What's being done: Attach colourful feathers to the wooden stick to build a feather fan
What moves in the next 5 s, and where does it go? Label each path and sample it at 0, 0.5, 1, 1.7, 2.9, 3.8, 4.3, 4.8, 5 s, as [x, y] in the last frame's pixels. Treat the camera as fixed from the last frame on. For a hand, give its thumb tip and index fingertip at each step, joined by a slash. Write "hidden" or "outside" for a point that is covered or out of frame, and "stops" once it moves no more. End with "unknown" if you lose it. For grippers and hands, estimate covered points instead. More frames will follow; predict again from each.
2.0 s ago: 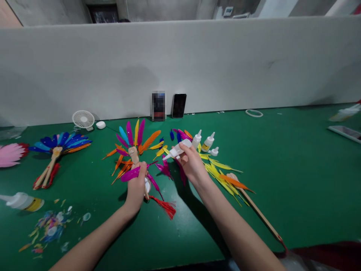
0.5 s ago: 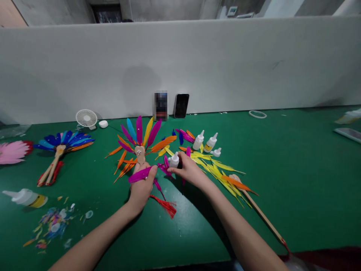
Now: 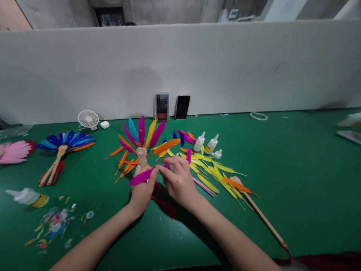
multicoloured feather fan on a wooden stick: [142, 154] [142, 153] [150, 157] [164, 162] [171, 157] [171, 158] stops
magenta feather: [142, 178] [157, 165] [156, 170] [155, 178] [140, 164] stops
right hand: [164, 171]/[154, 168] [164, 169]/[162, 170] [172, 163]/[169, 161] [167, 169]/[167, 177] [168, 162]/[172, 166] stops

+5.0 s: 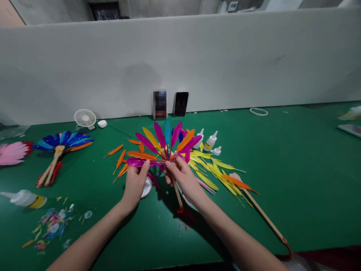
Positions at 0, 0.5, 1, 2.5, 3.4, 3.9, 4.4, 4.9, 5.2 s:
multicoloured feather fan on a wooden stick: [169, 158] [168, 158] [166, 159] [164, 161] stops
left hand: [152, 160]/[145, 175] [150, 158]/[146, 172] [154, 159]/[148, 173] [153, 161]/[150, 171] [150, 161]/[149, 170] [157, 165]/[155, 170] [157, 164]/[155, 173] [159, 166]/[157, 175] [160, 168]/[158, 175]
right hand: [165, 160]/[168, 166] [163, 161]/[167, 166] [162, 162]/[166, 168] [160, 163]/[165, 169] [161, 164]/[164, 169] [159, 166]/[160, 168] stops

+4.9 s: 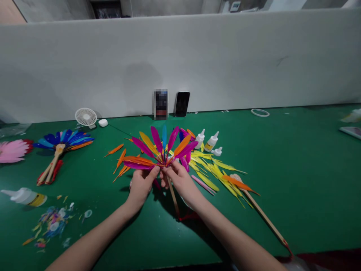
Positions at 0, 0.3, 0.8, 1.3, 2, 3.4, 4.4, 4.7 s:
left hand: [159, 166]/[158, 174] [161, 167]/[159, 175] [162, 169]/[159, 176] [162, 169]/[159, 176] [162, 167]/[159, 176] [162, 168]/[159, 178] [153, 163]/[153, 168] [153, 162]/[152, 169]

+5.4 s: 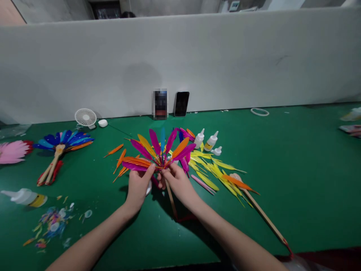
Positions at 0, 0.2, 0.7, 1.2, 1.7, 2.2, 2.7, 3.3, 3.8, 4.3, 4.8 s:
multicoloured feather fan on a wooden stick: [162, 163] [162, 163] [163, 164] [163, 163] [162, 163] [163, 164] [163, 164] [162, 159] [164, 156] [164, 149] [159, 155]
magenta feather: [136, 166] [136, 166] [136, 166] [137, 165] [138, 164] [138, 164] [138, 164] [137, 160] [135, 160] [190, 139] [178, 145]
right hand: [158, 168]/[161, 169] [159, 169]/[160, 170] [159, 169]/[161, 169] [161, 167]/[160, 168] [158, 167]/[159, 167] [158, 168]/[160, 169] [158, 168]/[161, 169] [157, 175]/[159, 166] [158, 167]/[163, 162] [165, 164]/[161, 167] [160, 169]/[154, 173]

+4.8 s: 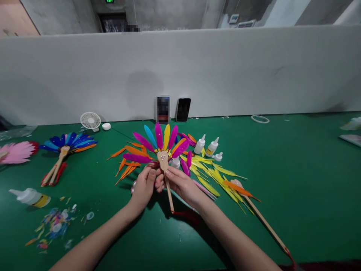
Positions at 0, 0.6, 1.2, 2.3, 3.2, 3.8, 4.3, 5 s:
multicoloured feather fan on a wooden stick: [163, 158] [153, 157] [162, 162] stops
magenta feather: [181, 149] [175, 148] [187, 158] [186, 158] [186, 157] stops
left hand: [157, 167]/[159, 172] [157, 165]/[156, 172] [162, 171]/[162, 179] stops
right hand: [164, 172]/[157, 175] [158, 174]/[153, 174] [170, 163]/[171, 170] [169, 163]/[171, 167] [175, 160]/[177, 159] [176, 159]/[178, 160] [176, 159]/[179, 159] [179, 157]/[182, 158]

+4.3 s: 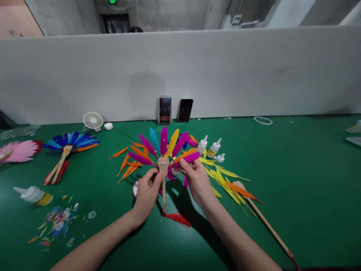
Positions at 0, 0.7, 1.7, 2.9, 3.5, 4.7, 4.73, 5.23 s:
multicoloured feather fan on a wooden stick: [163, 163] [163, 163] [164, 163] [154, 155] [155, 159] [154, 159] [154, 159] [151, 154]
magenta feather: [190, 158] [191, 157] [192, 158] [173, 147] [129, 164] [143, 153] [147, 152] [174, 146]
white glue bottle: [175, 169] [175, 169] [175, 169] [175, 169] [175, 169] [181, 160] stops
left hand: [163, 173]/[163, 178] [163, 173]/[163, 179] [165, 173]/[164, 180] [157, 164]/[156, 169] [162, 171]/[163, 175] [159, 167]/[155, 175] [159, 167]/[154, 175] [159, 167]/[151, 178]
right hand: [179, 159]/[181, 159] [181, 158]/[184, 158] [181, 157]/[180, 156] [157, 179]/[157, 182] [160, 177]/[163, 180] [176, 165]/[179, 157] [176, 164]/[182, 155] [152, 185]/[154, 190]

